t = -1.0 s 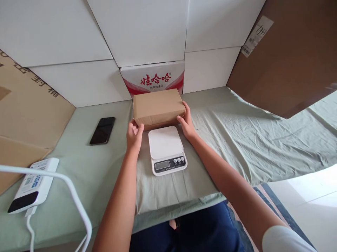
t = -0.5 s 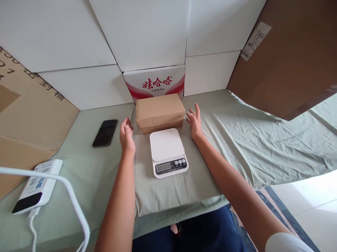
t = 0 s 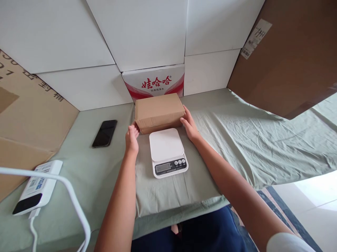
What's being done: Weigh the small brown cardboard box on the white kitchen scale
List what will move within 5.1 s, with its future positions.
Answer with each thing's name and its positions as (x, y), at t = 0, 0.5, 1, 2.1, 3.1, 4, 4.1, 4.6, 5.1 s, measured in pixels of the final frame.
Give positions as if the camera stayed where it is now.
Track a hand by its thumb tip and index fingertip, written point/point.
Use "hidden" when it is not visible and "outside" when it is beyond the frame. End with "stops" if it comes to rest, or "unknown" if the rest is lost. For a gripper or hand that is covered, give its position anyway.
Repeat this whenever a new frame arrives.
small brown cardboard box: (160, 113) (159, 108) (169, 127) (165, 132) (165, 132) (161, 105) (159, 105) (158, 112) (159, 113)
left hand: (128, 125)/(137, 120) (131, 127)/(137, 118) (128, 166)/(139, 143) (113, 171)/(119, 144) (126, 165)/(136, 147) (126, 128)/(133, 121) (129, 122)/(135, 118) (135, 123)/(139, 122) (135, 124)/(140, 122)
right hand: (181, 117)/(182, 105) (181, 119)/(187, 101) (197, 148)/(205, 122) (203, 140)/(211, 117) (195, 143)/(194, 122) (183, 124)/(195, 96) (179, 117)/(189, 94) (175, 122)/(181, 103) (176, 123)/(181, 104)

